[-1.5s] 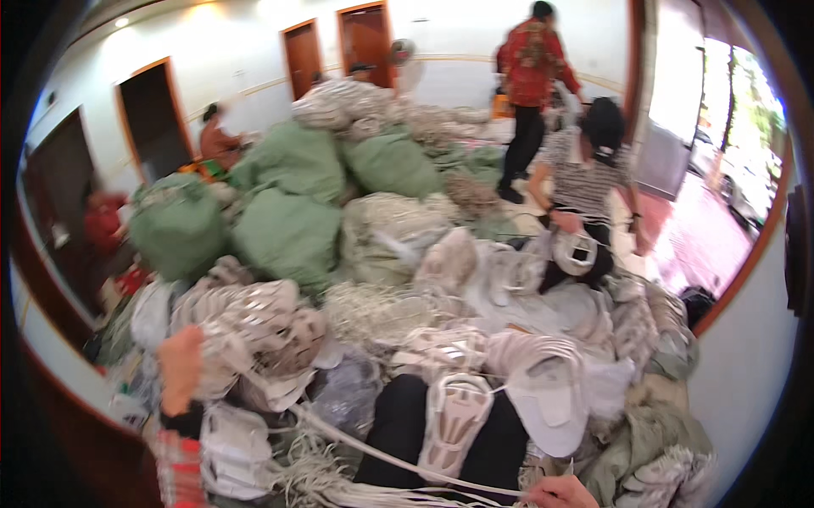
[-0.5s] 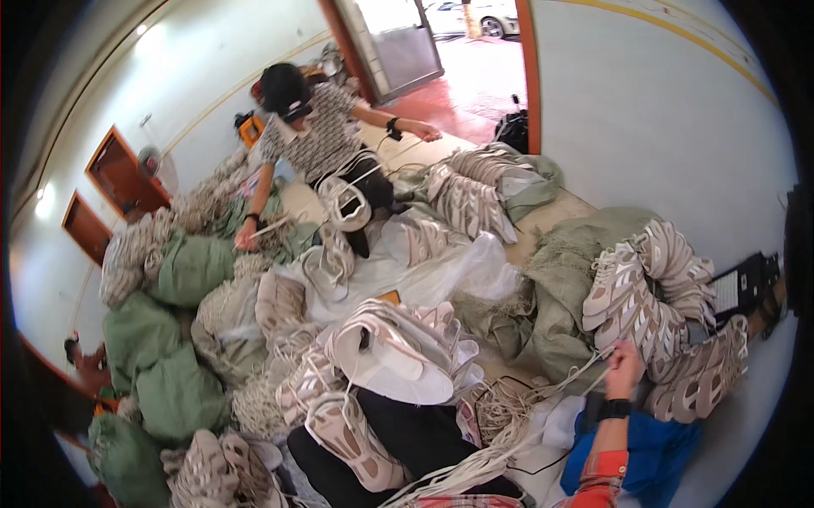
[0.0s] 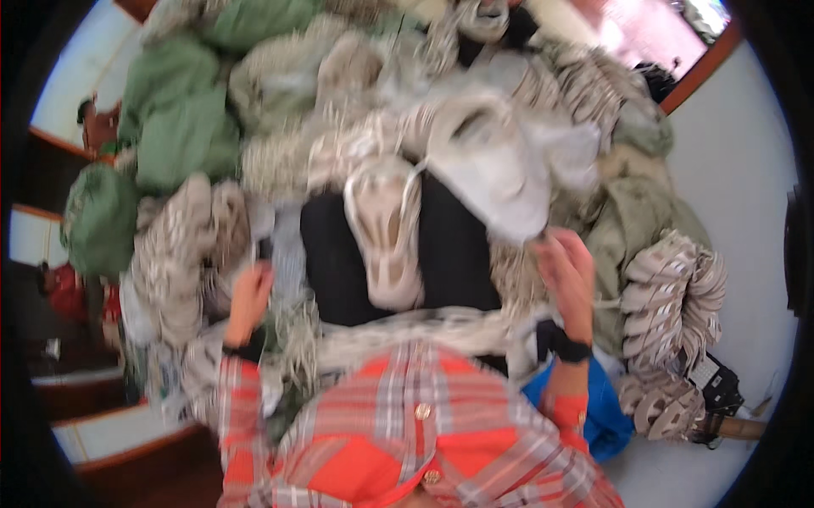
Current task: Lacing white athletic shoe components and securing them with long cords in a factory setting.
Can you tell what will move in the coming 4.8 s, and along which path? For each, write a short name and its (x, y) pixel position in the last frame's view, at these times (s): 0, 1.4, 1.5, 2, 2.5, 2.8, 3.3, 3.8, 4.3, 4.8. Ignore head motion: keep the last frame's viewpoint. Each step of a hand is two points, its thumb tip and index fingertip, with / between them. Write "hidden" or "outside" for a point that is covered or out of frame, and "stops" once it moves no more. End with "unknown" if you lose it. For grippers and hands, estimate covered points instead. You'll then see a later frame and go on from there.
beige and white shoe upper: (387, 232) (374, 243) (373, 239) (369, 240) (367, 236) (353, 244) stops
white flat shoelace: (413, 330) (388, 275) (388, 271) (391, 274) (392, 262) (377, 268) (352, 266) (354, 270) (390, 262) (355, 269)
left hand: (272, 283)/(271, 279) (376, 275)/(372, 261) (377, 273)/(372, 259) (384, 274)/(380, 264) (380, 270)/(376, 263) (310, 256)/(306, 254) (169, 289)/(166, 290) (152, 347)/(150, 343) (380, 235)/(390, 242) (308, 290)/(313, 292)
right hand: (555, 244)/(550, 241) (406, 275)/(396, 267) (404, 272)/(394, 260) (405, 270)/(403, 267) (398, 266)/(402, 252) (433, 297)/(442, 299) (452, 320)/(459, 334) (609, 235)/(615, 235) (420, 281)/(419, 276) (521, 146)/(507, 144)

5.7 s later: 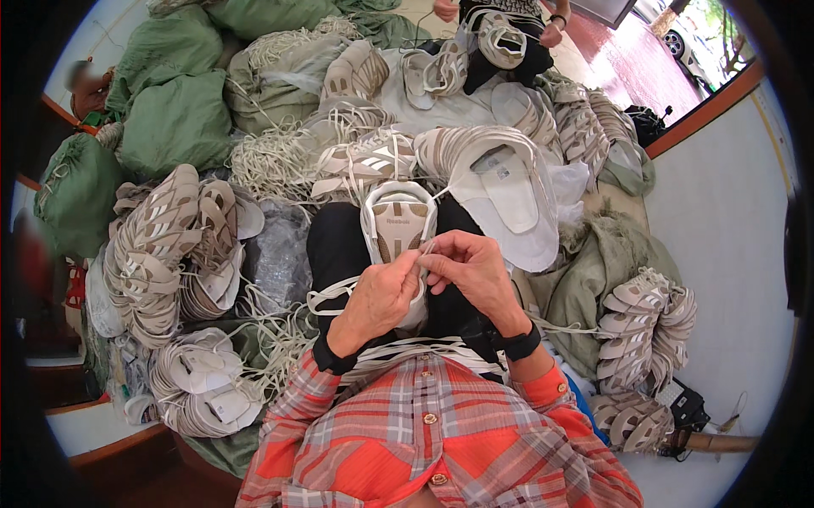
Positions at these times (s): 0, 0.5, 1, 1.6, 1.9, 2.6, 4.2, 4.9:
beige and white shoe upper: (399, 244) (397, 252) (369, 313) (392, 266) (389, 289) (402, 250) (396, 238) (400, 255)
white flat shoelace: (418, 264) (413, 272) (373, 327) (406, 285) (386, 311) (413, 280) (417, 278) (403, 271)
left hand: (417, 268)/(420, 260) (406, 277)/(414, 270) (304, 264)/(304, 250) (412, 275)/(408, 268) (222, 292)/(226, 307) (407, 276)/(413, 265) (402, 279)/(403, 267) (329, 252)/(324, 264)
right hand: (426, 255)/(424, 252) (418, 262)/(418, 262) (441, 270)/(433, 257) (464, 272)/(464, 235) (694, 373)/(690, 348) (429, 280)/(429, 278) (410, 279)/(410, 288) (427, 301)/(432, 297)

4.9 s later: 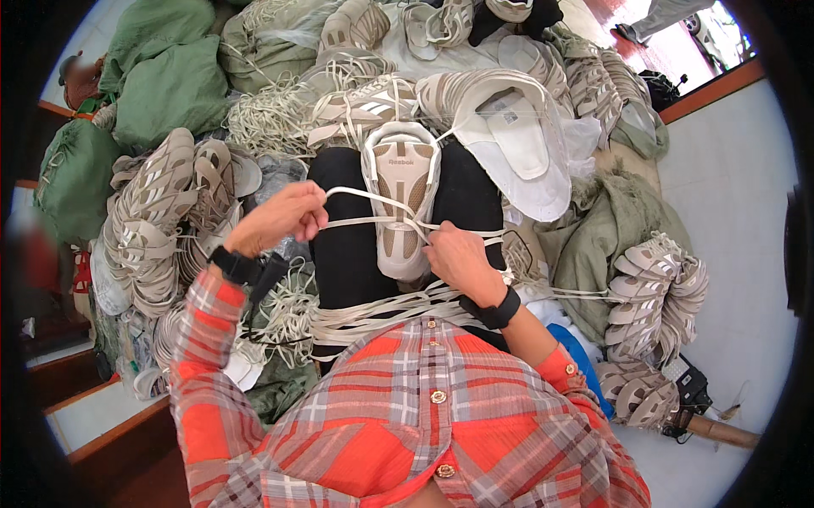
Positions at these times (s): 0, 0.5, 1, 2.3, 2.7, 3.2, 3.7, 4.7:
white flat shoelace: (404, 216) (383, 222) (385, 211) (396, 228) (388, 223) (392, 224) (408, 243) (401, 246)
left hand: (324, 196)/(319, 209) (65, 217)/(70, 198) (180, 127)/(209, 126) (176, 284)/(183, 277) (372, 224)/(375, 226) (382, 220)/(377, 223) (393, 234)/(388, 236) (381, 233)/(381, 242)
right hand: (431, 249)/(436, 245) (444, 263)/(452, 253) (374, 173)/(382, 192) (476, 310)/(469, 302) (401, 212)/(395, 209) (397, 215)/(387, 211) (400, 216)/(402, 223) (391, 236)/(396, 235)

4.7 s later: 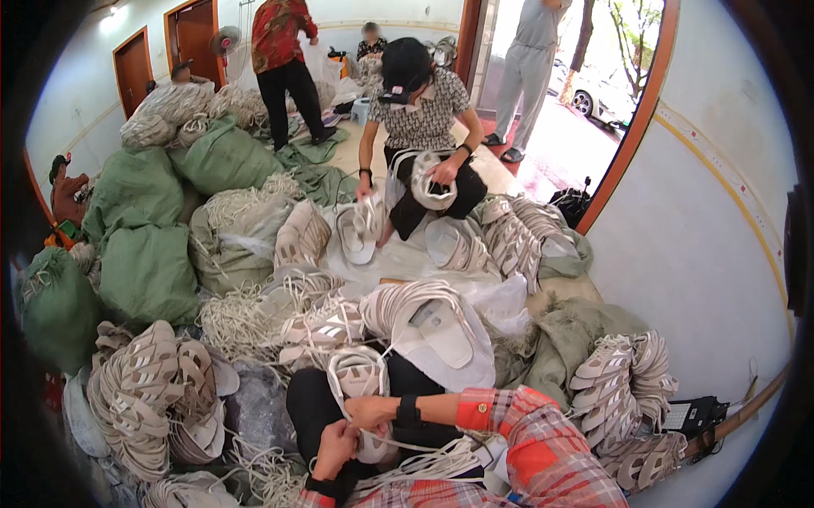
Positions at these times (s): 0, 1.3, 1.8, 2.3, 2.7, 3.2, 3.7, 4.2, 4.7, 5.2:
white flat shoelace: (371, 434) (372, 414) (393, 407) (367, 415) (375, 404) (381, 421) (362, 404) (363, 411) (360, 410) (332, 419)
left hand: (353, 427)/(355, 434) (354, 423)/(359, 408) (374, 392)/(364, 385) (241, 444)/(231, 452) (374, 398)/(375, 399) (377, 412)/(374, 408) (318, 372)/(315, 369) (320, 407)/(324, 414) (123, 394)/(124, 387) unknown
right hand: (361, 429)/(365, 427) (670, 281)/(665, 281) (661, 294)/(659, 290) (395, 411)/(396, 409) (388, 410)/(389, 407) (389, 416)/(390, 416) (393, 411)/(393, 407) (390, 423)/(394, 417) (405, 448)/(408, 440) (336, 429)/(340, 425)

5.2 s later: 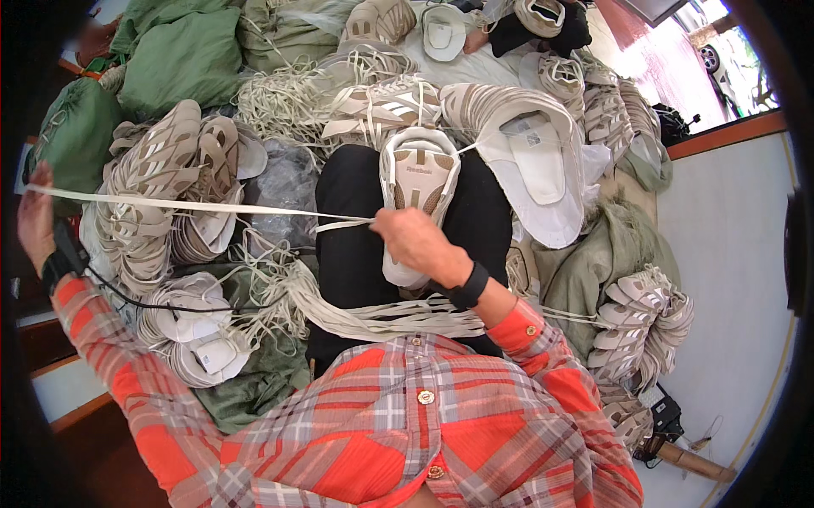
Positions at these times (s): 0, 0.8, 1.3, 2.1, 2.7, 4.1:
white flat shoelace: (371, 221) (401, 219) (399, 218) (395, 221) (419, 220) (438, 226)
right hand: (372, 235)/(378, 231) (413, 220)/(411, 208) (409, 207)/(400, 207) (419, 205)/(415, 205) (611, 187)/(604, 179) (460, 218)/(459, 214)

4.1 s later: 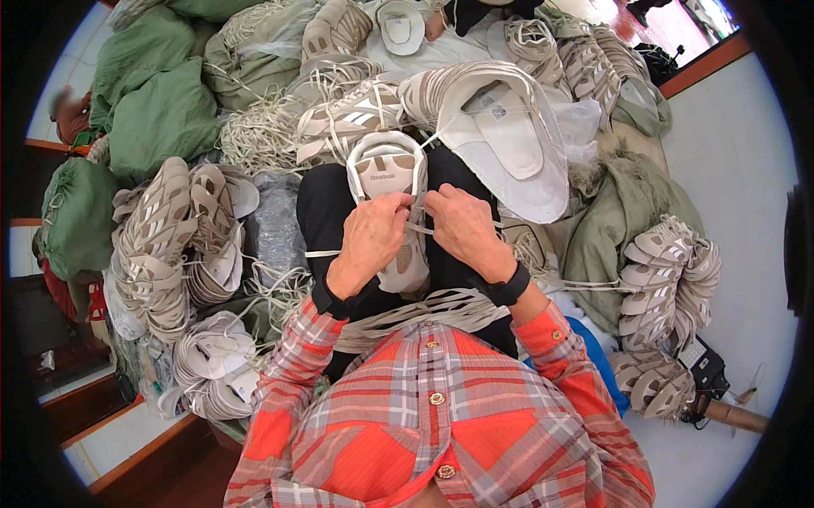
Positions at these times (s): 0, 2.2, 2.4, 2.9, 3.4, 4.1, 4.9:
white flat shoelace: (415, 227) (419, 209) (410, 212) (395, 223) (396, 224) (374, 235) (391, 227)
left hand: (402, 209)/(404, 196) (399, 165)/(402, 147) (392, 169)/(398, 149) (396, 173)/(407, 161) (398, 169)/(408, 163) (380, 148)/(376, 133) (360, 218)/(363, 211)

